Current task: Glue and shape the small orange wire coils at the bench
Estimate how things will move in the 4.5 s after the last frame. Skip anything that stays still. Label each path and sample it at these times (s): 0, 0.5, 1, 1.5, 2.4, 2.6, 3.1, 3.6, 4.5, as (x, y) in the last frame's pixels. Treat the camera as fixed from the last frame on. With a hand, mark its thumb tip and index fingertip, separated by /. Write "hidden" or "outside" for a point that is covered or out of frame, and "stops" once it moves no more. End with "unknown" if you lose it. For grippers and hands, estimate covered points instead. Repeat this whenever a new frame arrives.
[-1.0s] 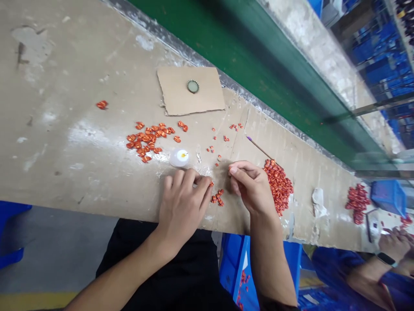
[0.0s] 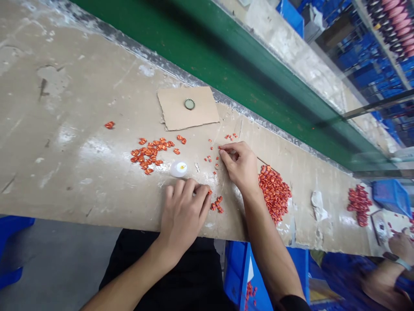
tiny orange piece: hidden hidden hidden hidden hidden hidden hidden (231, 143) (234, 156)
right hand: (223, 151)/(219, 149) (219, 150)/(215, 149) (229, 148)/(224, 144) (236, 151)/(229, 148) (235, 176)/(228, 171) (231, 171)/(224, 166) (237, 143)/(232, 139) (234, 145)/(228, 142) (232, 155)/(235, 163)

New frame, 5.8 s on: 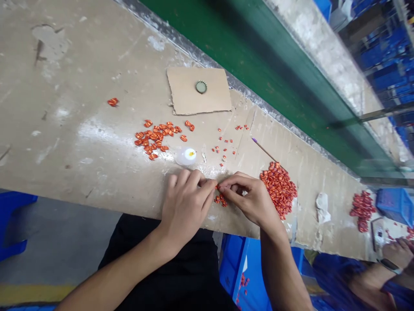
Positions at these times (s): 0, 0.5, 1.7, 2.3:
left hand: (212, 188)/(215, 185) (212, 188)/(217, 185) (206, 195)/(212, 193) (208, 210)/(219, 207)
right hand: (220, 187)/(218, 189) (219, 188)/(225, 187) (255, 216)/(254, 215) (249, 202)/(246, 202)

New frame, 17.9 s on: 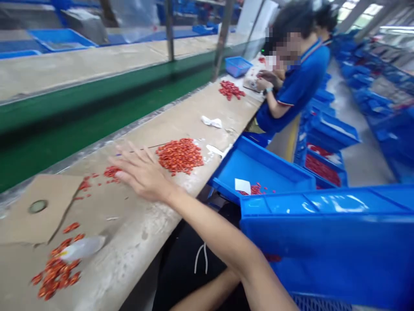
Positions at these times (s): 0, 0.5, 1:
large blue plastic tray: hidden (403, 261) (404, 272)
right hand: (116, 174)/(110, 158) (309, 271)/(300, 261) (255, 257)/(260, 255)

